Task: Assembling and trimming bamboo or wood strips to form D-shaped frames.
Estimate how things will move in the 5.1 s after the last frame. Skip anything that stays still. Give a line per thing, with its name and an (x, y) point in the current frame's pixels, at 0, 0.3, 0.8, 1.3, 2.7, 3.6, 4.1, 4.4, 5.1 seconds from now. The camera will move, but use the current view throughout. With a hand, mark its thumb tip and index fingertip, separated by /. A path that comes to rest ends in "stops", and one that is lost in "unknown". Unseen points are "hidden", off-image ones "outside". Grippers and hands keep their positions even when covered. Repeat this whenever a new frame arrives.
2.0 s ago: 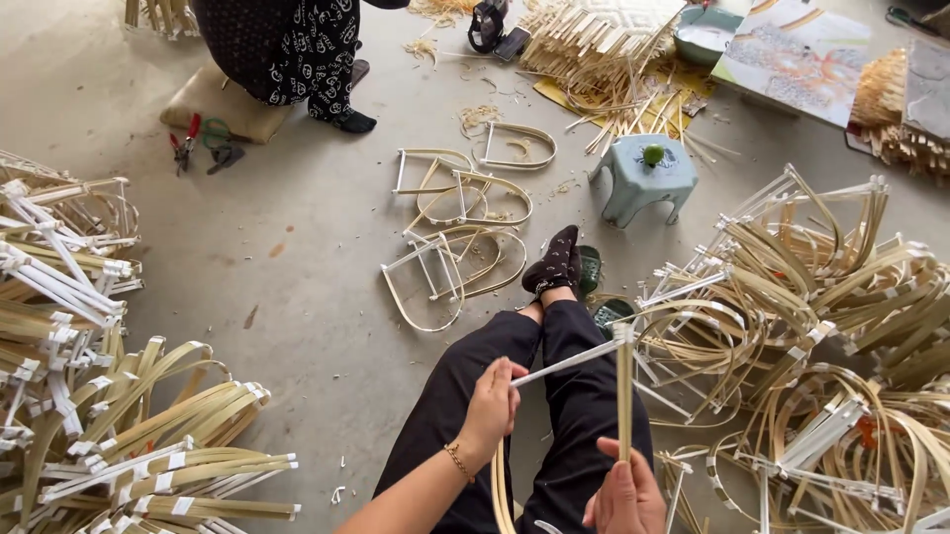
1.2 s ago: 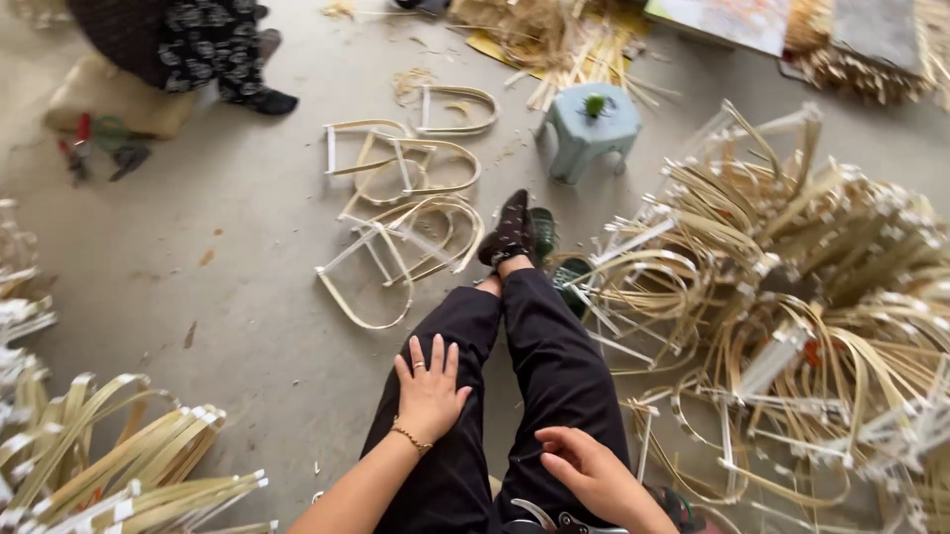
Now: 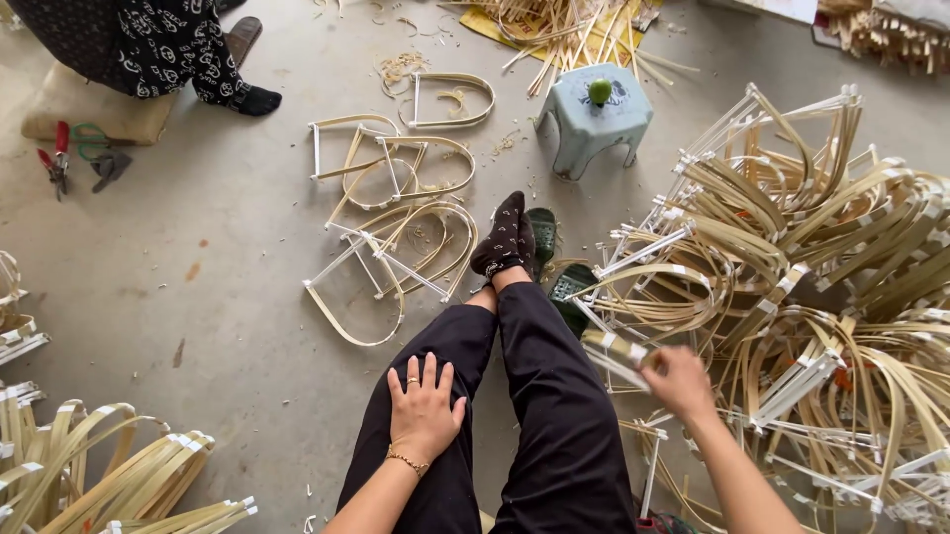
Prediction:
red-handled pruning shears: outside outside outside outside outside (557, 531) (609, 523) (599, 507) (576, 497)
D-shaped bamboo frame with white crossbar: (620, 360) (638, 380) (551, 386) (543, 460) (697, 424) (496, 412) outside outside outside
left hand: (460, 400)/(446, 362) (465, 390)/(454, 373) (434, 358)/(450, 388) (458, 367)/(471, 375) (513, 431)/(514, 391) (453, 325)/(460, 295) (482, 392)/(492, 411) (511, 445)/(538, 426) (513, 449)/(527, 442)
right hand: (641, 371)/(649, 373) (667, 450)/(673, 427) (640, 471)/(664, 428) (610, 519)/outside (703, 419)/(701, 386) outside/(563, 466) outside outside/(587, 482) outside/(578, 466)

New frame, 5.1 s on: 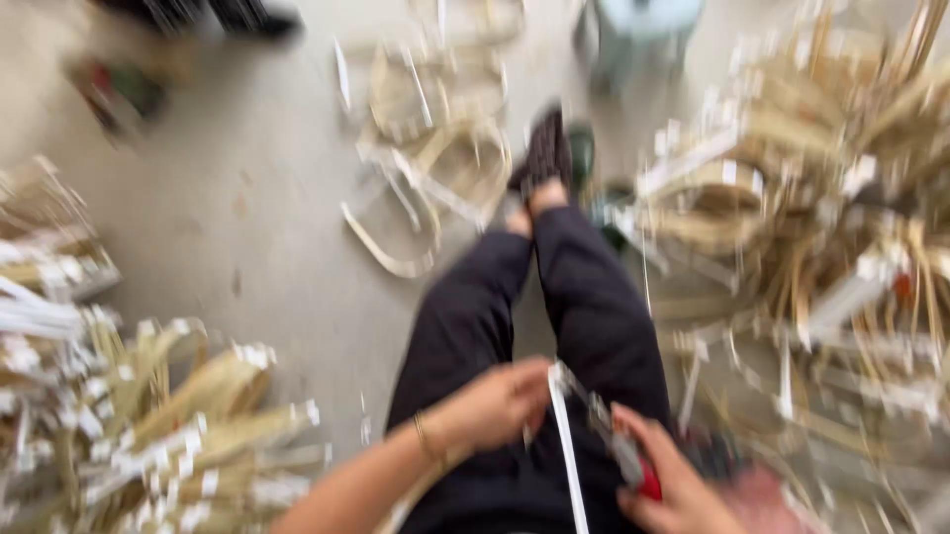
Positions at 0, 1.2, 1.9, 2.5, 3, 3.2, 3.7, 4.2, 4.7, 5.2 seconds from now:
red-handled pruning shears: (615, 439) (633, 455) (620, 418) (581, 474) hidden hidden hidden (575, 436) stops
D-shaped bamboo frame with white crossbar: (520, 475) (532, 477) (505, 474) (409, 128) stops
D-shaped bamboo frame with white crossbar: hidden hidden hidden (684, 240) (684, 240) (677, 248) (673, 108) (573, 311) (580, 335) (582, 367)
left hand: (553, 388)/(567, 383) (562, 420)/(581, 423) (558, 416)/(576, 419) (440, 286)/(412, 249) (502, 315)/(484, 284) (502, 311)/(486, 282) (506, 314)/(491, 288) (492, 270)/(521, 282) (486, 270)/(508, 269) (500, 278)/(510, 294)
right hand: (623, 492)/(618, 411) (641, 482)/(637, 429) (627, 466)/(629, 445) (617, 502)/(599, 452) (734, 221)/(779, 178) (703, 234)/(718, 216) (694, 167)/(680, 188) (564, 400)/(568, 361) (673, 340)/(643, 326) (640, 436)/(638, 420)

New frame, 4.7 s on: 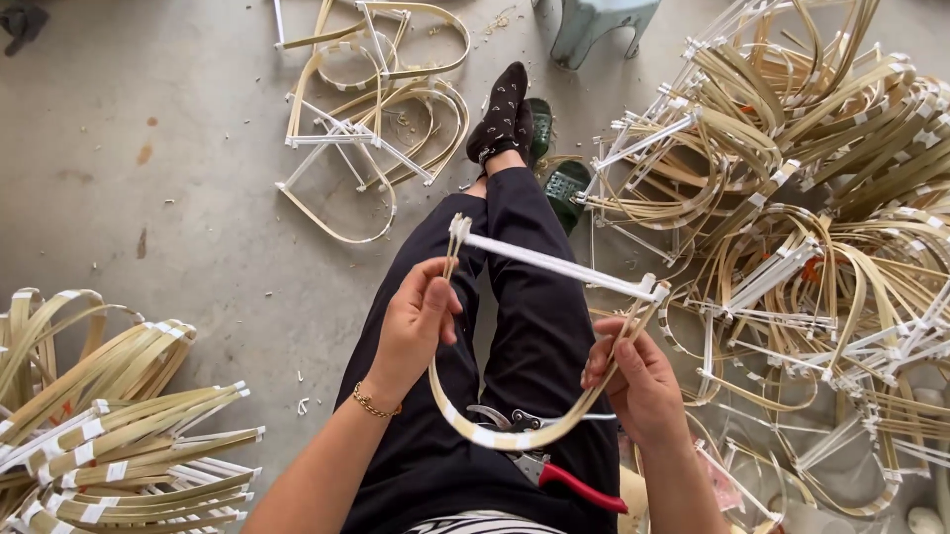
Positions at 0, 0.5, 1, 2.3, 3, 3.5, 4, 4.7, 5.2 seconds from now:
D-shaped bamboo frame with white crossbar: (537, 338) (540, 372) (447, 364) (582, 356) (514, 303) (489, 276) (514, 286) (514, 302) (473, 261)
left hand: (437, 276)/(461, 272) (453, 283)/(464, 298) (443, 265)/(459, 251) (471, 291)/(469, 241) (515, 411)/(513, 397) (504, 388)/(497, 379) (520, 385)/(508, 379) (527, 396)/(511, 391) (484, 374)/(481, 366)
right hand: (630, 342)/(600, 327) (601, 447)/(598, 428) (576, 442)/(564, 387) (548, 399)/(541, 367) (563, 378)/(547, 365) (577, 364)/(570, 349) (575, 384)/(569, 378) (564, 386)/(554, 370) (523, 363)/(527, 335)

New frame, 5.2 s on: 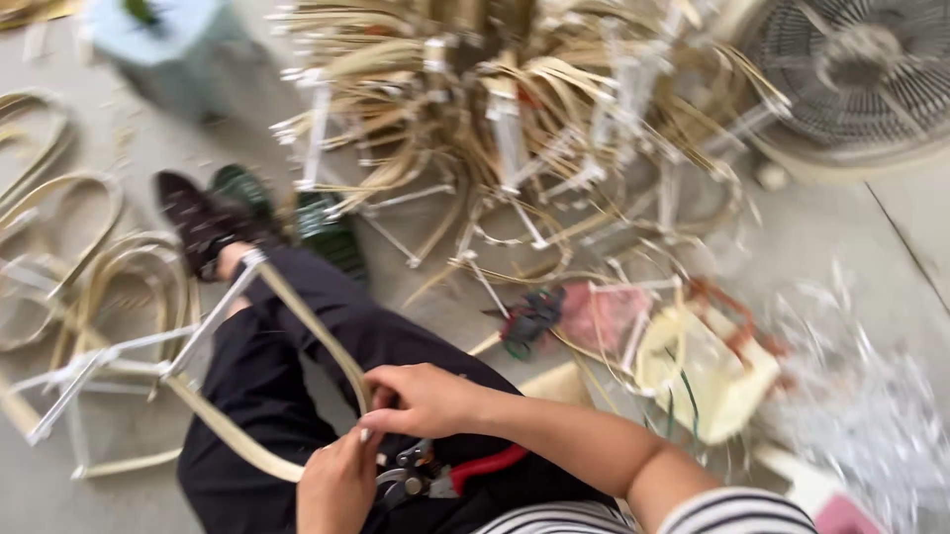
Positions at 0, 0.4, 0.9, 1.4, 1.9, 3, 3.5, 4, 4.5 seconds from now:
D-shaped bamboo frame with white crossbar: (275, 371) (307, 357) (731, 231) hidden hidden hidden hidden hidden hidden
D-shaped bamboo frame with white crossbar: hidden hidden hidden hidden hidden (347, 374) (327, 369) (410, 380) (403, 366)
left hand: (376, 439)/(368, 436) (388, 436)/(382, 419) (307, 404)/(258, 371) (258, 416)/(213, 403) (252, 454)/(201, 445) (230, 453)/(266, 446) (202, 479)/(230, 427) (322, 529)/(276, 487) (325, 522)/(282, 480)
right hand: (367, 426)/(364, 388) (383, 382)/(372, 363) (711, 295)/(711, 281) (631, 297)/(622, 298) (474, 258)/(480, 235) (409, 428)/(373, 354) (430, 431)/(401, 396) (429, 365)/(404, 342) (430, 370)/(407, 350)

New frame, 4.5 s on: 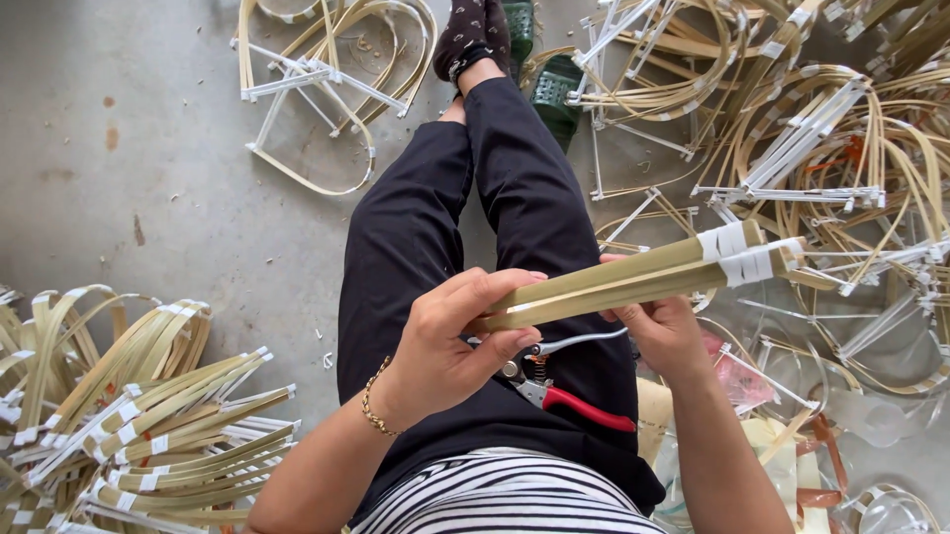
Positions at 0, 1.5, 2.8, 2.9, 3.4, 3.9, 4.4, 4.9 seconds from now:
red-handled pruning shears: (534, 377) (534, 377) (534, 377) (542, 371) (664, 305) (603, 350) (536, 363) (528, 381)
D-shaped bamboo frame with white crossbar: (638, 279) (549, 327) (446, 310) (386, 353) (433, 444) (431, 447) (274, 135) (309, 9)
left hand: (537, 340)/(537, 281) (433, 233)/(498, 236) (352, 187)/(350, 151) (380, 201)/(400, 188) (488, 325)/(486, 358) (482, 335)/(479, 366) (192, 130)/(226, 132) (393, 234)/(356, 195)
right hand: (611, 298)/(603, 268) (614, 406)/(598, 396) (559, 428)/(550, 339) (585, 419)/(568, 334) (628, 369)/(626, 332) (595, 399)/(587, 362) (578, 398)/(568, 339) (634, 267)/(663, 256)

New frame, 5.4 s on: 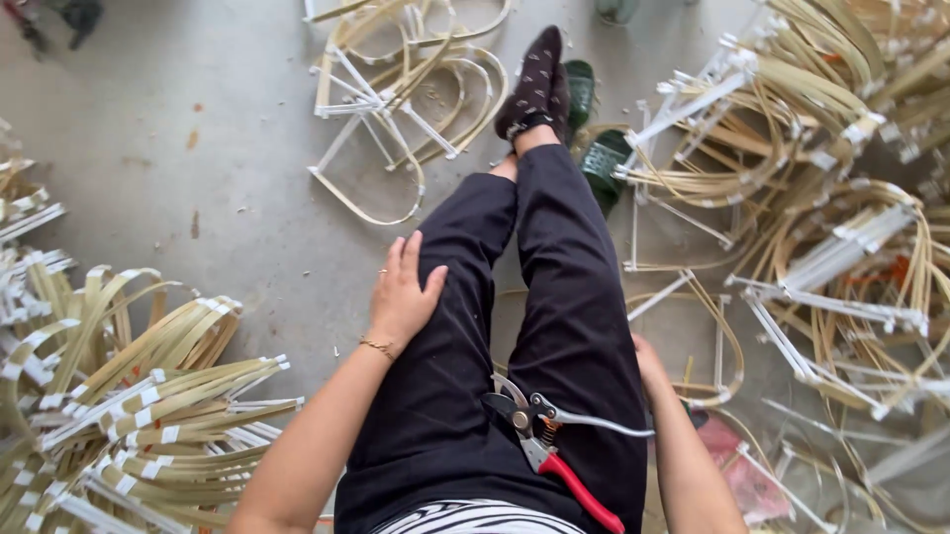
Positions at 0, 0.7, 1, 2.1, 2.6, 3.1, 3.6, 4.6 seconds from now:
D-shaped bamboo frame with white crossbar: hidden (564, 361) (689, 283) (683, 321) (560, 349) (547, 385) (411, 153) (414, 74)
D-shaped bamboo frame with white crossbar: (686, 338) (686, 338) (686, 338) (686, 338) (686, 338) (686, 338) (686, 338) (731, 355)
left hand: (442, 270)/(414, 232) (436, 276)/(412, 242) (481, 274)/(454, 216) (511, 316)/(521, 261) (474, 338)/(468, 289) (466, 304)/(471, 270) (315, 137)/(300, 135) (571, 341)/(560, 261)
right hand: (610, 342)/(606, 335) (617, 347)/(619, 341) (717, 338)/(711, 319) (679, 340)/(680, 304) (655, 361)/(657, 320) (628, 411)/(636, 365) (705, 312)/(720, 282) (845, 493)/(861, 457)

